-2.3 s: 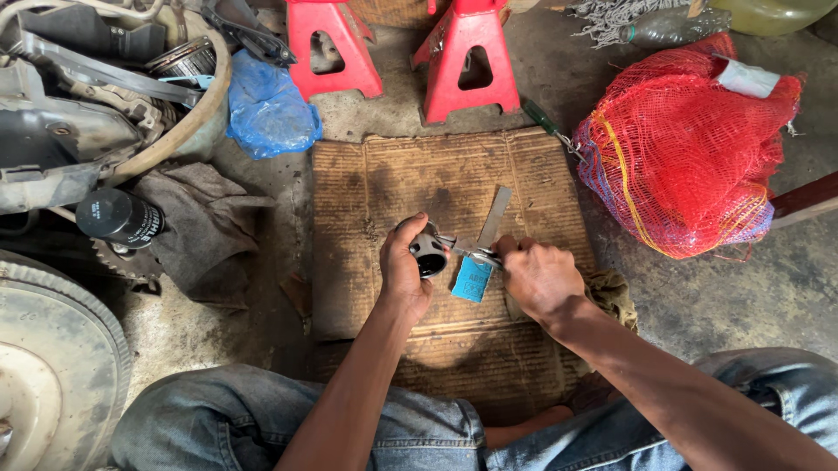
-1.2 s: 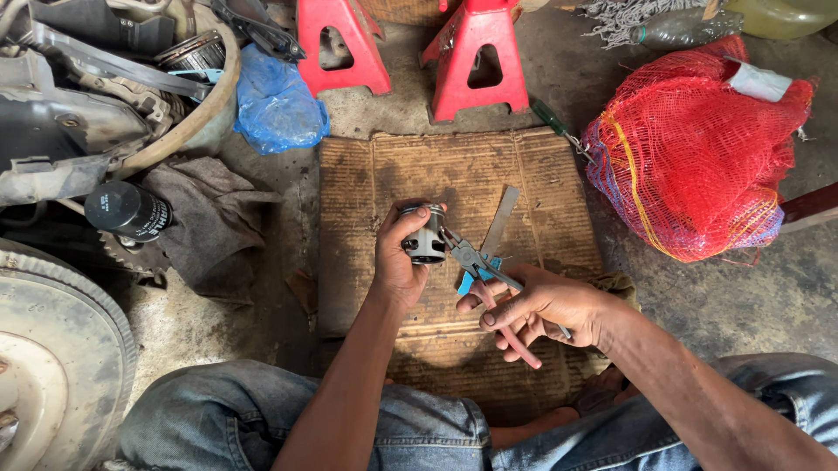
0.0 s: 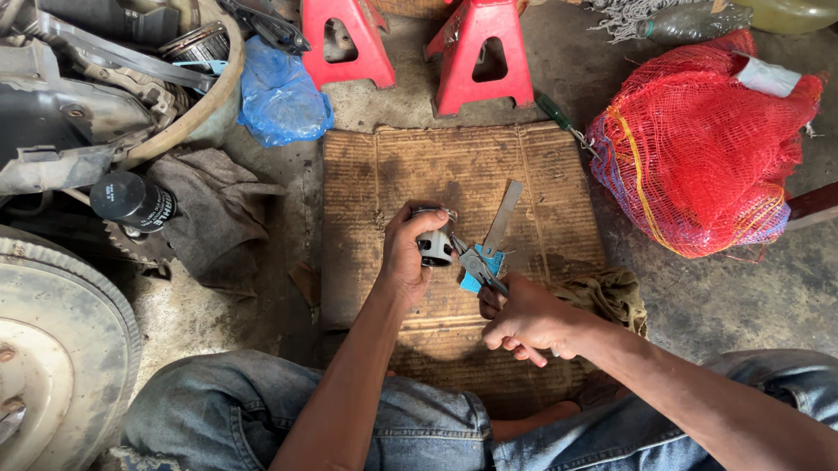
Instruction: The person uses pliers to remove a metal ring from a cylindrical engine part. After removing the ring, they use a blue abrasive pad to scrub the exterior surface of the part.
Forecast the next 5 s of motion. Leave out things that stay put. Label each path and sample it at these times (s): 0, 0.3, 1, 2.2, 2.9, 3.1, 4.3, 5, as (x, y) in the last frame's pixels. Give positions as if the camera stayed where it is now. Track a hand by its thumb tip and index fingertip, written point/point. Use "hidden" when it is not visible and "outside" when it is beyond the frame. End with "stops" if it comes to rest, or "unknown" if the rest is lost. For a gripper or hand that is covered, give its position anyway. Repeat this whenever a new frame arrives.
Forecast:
metal engine piston: (433, 238) (429, 241) (432, 242) (434, 242) (454, 265) (460, 278) (455, 253) (456, 253)
red-handled pliers: (495, 285) (492, 276) (477, 263) hidden hidden (542, 285) stops
thin metal piston ring: (432, 215) (438, 221) (438, 223) (432, 221) (465, 242) (476, 258) (472, 244) (475, 242)
thin metal piston ring: (432, 220) (436, 225) (438, 227) (433, 225) (464, 247) (473, 263) (470, 247) (471, 246)
left hand: (439, 217)/(440, 211) (425, 209)/(435, 212) (412, 206)/(435, 219) (445, 229)/(432, 205) (456, 243)/(460, 202) (468, 266)/(474, 205) (460, 230)/(467, 230) (461, 230)/(470, 231)
right hand: (486, 347)/(506, 320) (487, 319)/(488, 310) (509, 296)/(494, 260) (497, 257)/(488, 240) (479, 276)/(472, 226) (479, 296)/(458, 236) (476, 271)/(469, 226) (480, 264)/(480, 240)

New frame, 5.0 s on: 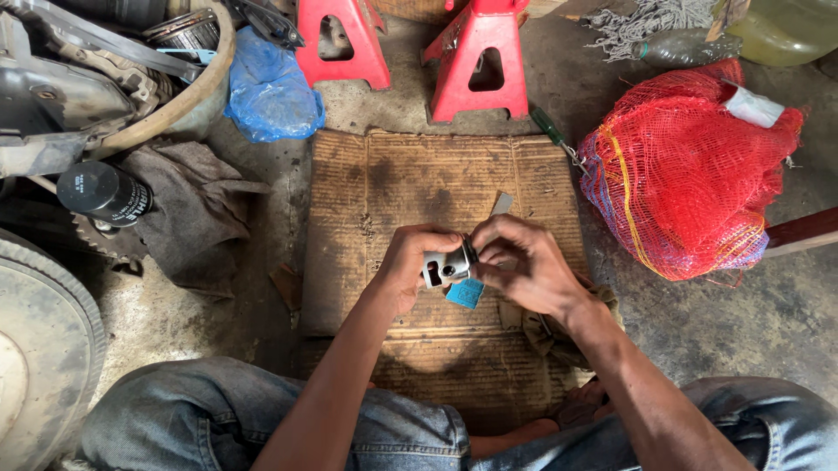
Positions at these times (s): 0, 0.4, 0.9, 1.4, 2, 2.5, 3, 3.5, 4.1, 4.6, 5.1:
metal engine piston: (448, 263) (451, 251) (463, 254) (452, 284) (434, 250) (462, 250) (458, 256) (449, 254) (451, 251) (454, 248) (461, 247)
thin metal piston ring: (469, 254) (464, 238) (474, 235) (503, 232) (500, 197) stops
thin metal piston ring: (463, 256) (461, 240) (472, 238) (470, 281) (442, 237) (478, 244) (478, 248) (469, 246) (470, 238) (471, 232) (477, 231)
left hand: (454, 240)/(462, 240) (446, 226)/(459, 226) (447, 227)/(473, 233) (463, 252)/(477, 261) (456, 262)/(444, 227) (470, 276)/(473, 208) (460, 234)/(468, 227) (450, 226)/(456, 227) (452, 228)/(457, 229) (453, 226)/(459, 228) (456, 227)/(468, 226)
right hand: (472, 275)/(472, 251) (483, 244)/(478, 231) (509, 245)/(501, 240) (512, 237)/(510, 231) (491, 246)/(483, 233) (471, 276)/(471, 213) (471, 280)/(463, 222) (471, 282)/(461, 230) (469, 268)/(473, 241) (483, 252)/(486, 234) (512, 238)/(496, 223)

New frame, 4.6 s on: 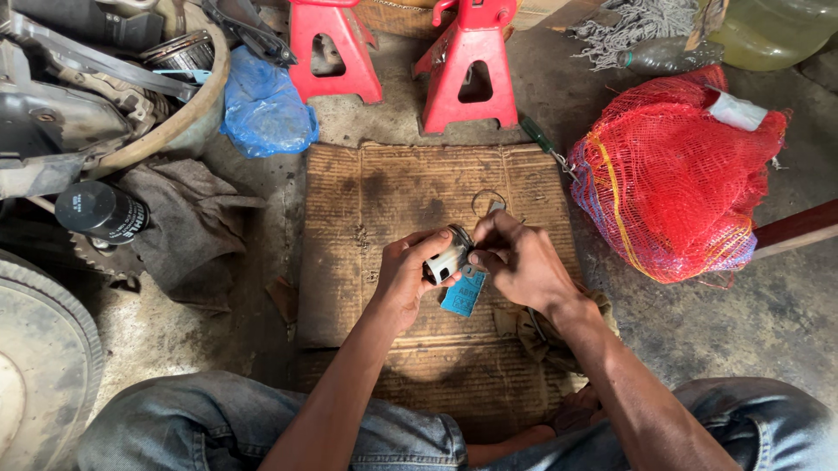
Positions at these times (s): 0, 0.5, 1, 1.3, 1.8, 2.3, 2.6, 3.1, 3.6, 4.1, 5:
metal engine piston: (446, 255) (454, 254) (463, 268) (465, 308) (417, 249) (422, 243) (430, 263) (443, 274) (452, 283) (420, 274) (394, 255)
thin metal piston ring: (462, 239) (468, 238) (483, 247) (498, 226) (485, 211) stops
dirty olive rag: (564, 332) (564, 332) (564, 332) (564, 332) (564, 332) (602, 287) (426, 259) (509, 264) (473, 265) (435, 266) (456, 340)
left hand: (445, 233)/(452, 236) (448, 234)/(461, 233) (451, 238)/(477, 249) (473, 281)/(485, 291) (411, 236)/(422, 223) (406, 229)/(424, 221) (444, 250)/(452, 241) (426, 296)/(449, 231) (467, 321)/(470, 234) (413, 246)/(433, 235) (362, 227)/(424, 219)
right hand: (475, 259)/(477, 241) (504, 245)/(488, 230) (503, 238)/(487, 230) (519, 231)/(513, 221) (546, 328)/(543, 272) (627, 264)/(590, 251) (435, 263)/(447, 227) (539, 247)/(505, 218) (480, 247)/(486, 226) (447, 282)/(432, 266) (442, 302)/(429, 309)

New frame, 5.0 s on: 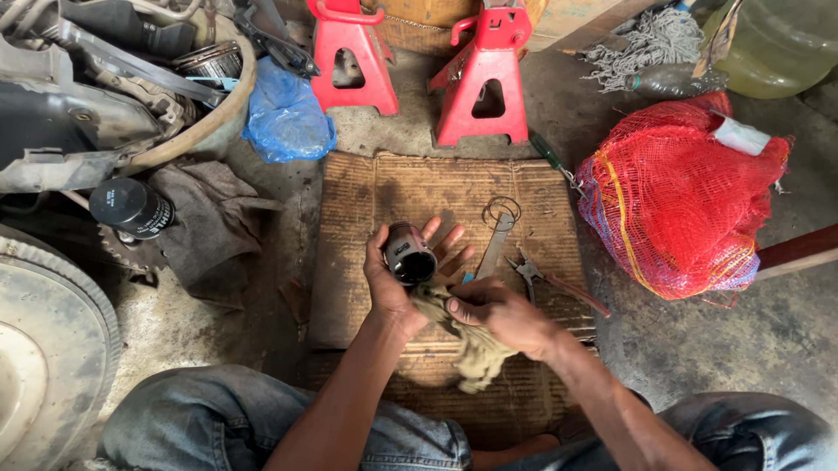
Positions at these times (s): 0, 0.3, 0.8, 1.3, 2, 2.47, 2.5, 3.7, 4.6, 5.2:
metal engine piston: (409, 255) (416, 254) (425, 253) (398, 252) (417, 265) (442, 273) (443, 273) (444, 280) (447, 269) (443, 277)
blue abrasive pad: (469, 279) (469, 279) (469, 279) (469, 279) (464, 274) (465, 208) (458, 206) (433, 203) (472, 197) (445, 213)
dirty olive rag: (469, 338) (462, 277) (479, 272) (588, 315) (578, 296) stops
left hand: (379, 227)/(439, 221) (378, 226)/(449, 225) (400, 227)/(446, 237) (383, 218)/(401, 228) (404, 220)/(427, 234) (436, 229)/(451, 250) (430, 225)/(452, 251) (423, 229)/(452, 252) (414, 241)/(445, 251) (420, 226)/(438, 247)
right hand: (454, 303)/(440, 310) (459, 284)/(462, 305) (484, 285)/(492, 287) (565, 292)/(562, 294) (478, 291)/(465, 283) (495, 255)/(479, 233) (493, 259)/(475, 235) (479, 287)/(442, 272) (472, 271)/(439, 255) (487, 283)/(440, 265)

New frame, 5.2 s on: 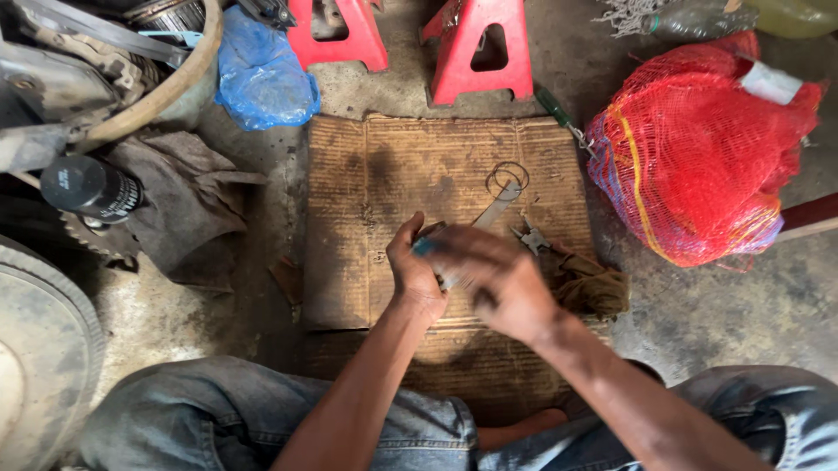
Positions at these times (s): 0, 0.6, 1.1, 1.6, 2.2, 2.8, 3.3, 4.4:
blue abrasive pad: (429, 245) (431, 243) (425, 256) (426, 251) (454, 216) (436, 244) (432, 249) (455, 222)
right hand: (488, 268)/(438, 252) (477, 271)/(431, 256) (475, 274)/(426, 271) (485, 273)/(429, 265) (495, 261)/(441, 248) (485, 263)/(439, 254) (481, 255)/(441, 251) (477, 250)/(436, 245)

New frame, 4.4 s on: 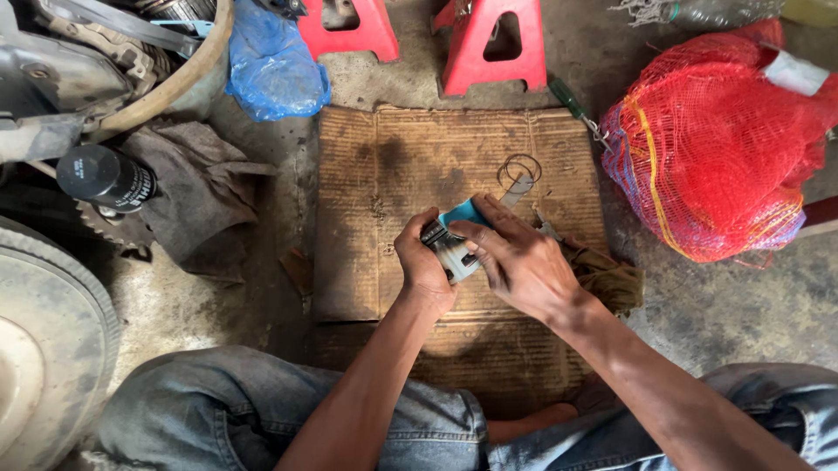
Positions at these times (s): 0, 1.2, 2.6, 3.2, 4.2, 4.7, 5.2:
metal engine piston: (452, 249) (441, 243) (437, 234) (447, 239) (439, 237) (449, 253) (448, 250)
blue abrasive pad: (463, 216) (457, 235) (446, 256) (476, 222) (446, 250) (448, 233) (441, 236)
right hand: (485, 244)/(444, 239) (496, 259)/(447, 245) (499, 260)/(442, 251) (506, 260)/(455, 245) (513, 265)/(450, 248) (497, 271)/(449, 250) (492, 270)/(442, 253)

